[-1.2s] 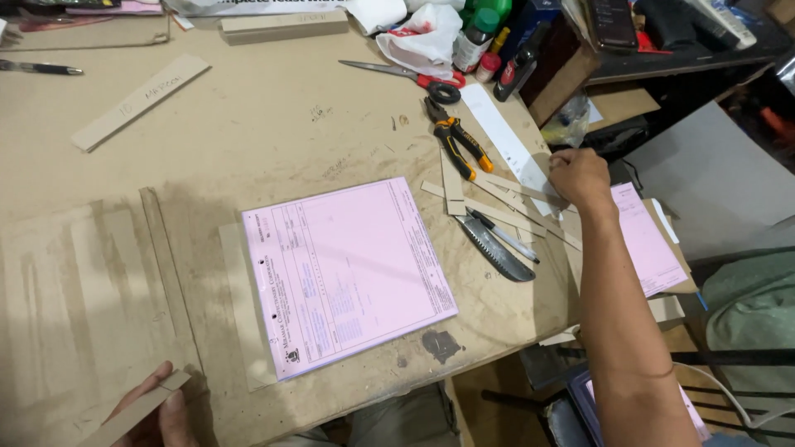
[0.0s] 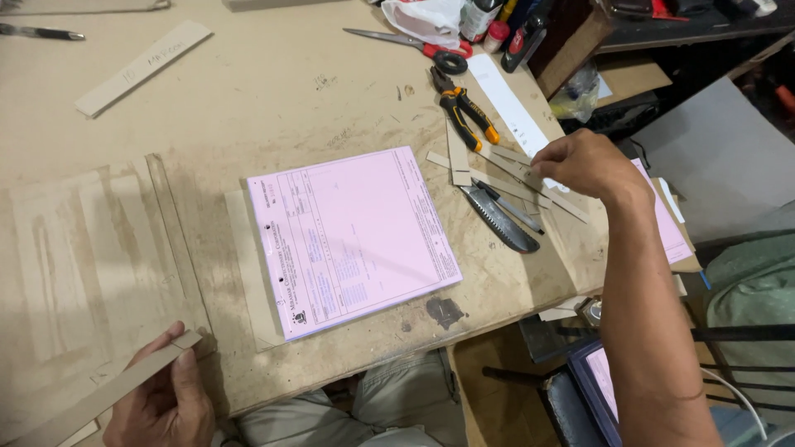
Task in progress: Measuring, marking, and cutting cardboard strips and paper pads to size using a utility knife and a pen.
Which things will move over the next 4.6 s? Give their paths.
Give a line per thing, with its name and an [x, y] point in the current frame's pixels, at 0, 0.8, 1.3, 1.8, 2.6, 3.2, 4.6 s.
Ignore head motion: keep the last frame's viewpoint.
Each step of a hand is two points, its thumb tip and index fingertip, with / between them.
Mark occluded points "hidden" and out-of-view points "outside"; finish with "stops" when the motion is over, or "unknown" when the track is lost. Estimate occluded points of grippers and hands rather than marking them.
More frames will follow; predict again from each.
grey pen with black tip: [511, 207] [603, 122] [578, 161] [618, 164] [603, 151] [589, 148] [615, 143]
long cardboard strip with a pen mark: [109, 391] [118, 389] [137, 377] [133, 379] [128, 383] [127, 385] [135, 380]
right hand: [537, 167]/[532, 172] [585, 122]/[582, 123] [594, 148]/[570, 155] [597, 167]/[622, 133] [566, 148]/[558, 153] [557, 149]/[547, 155] [581, 137]/[569, 146]

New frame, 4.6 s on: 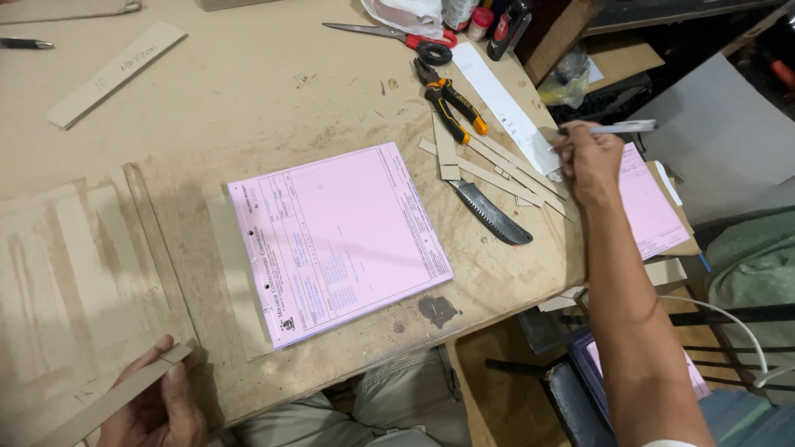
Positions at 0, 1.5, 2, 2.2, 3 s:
grey pen with black tip: [607, 128] [588, 130] stops
long cardboard strip with a pen mark: [117, 399] [130, 387] [123, 392] stops
right hand: [571, 123]/[559, 134] [558, 135]/[551, 140] stops

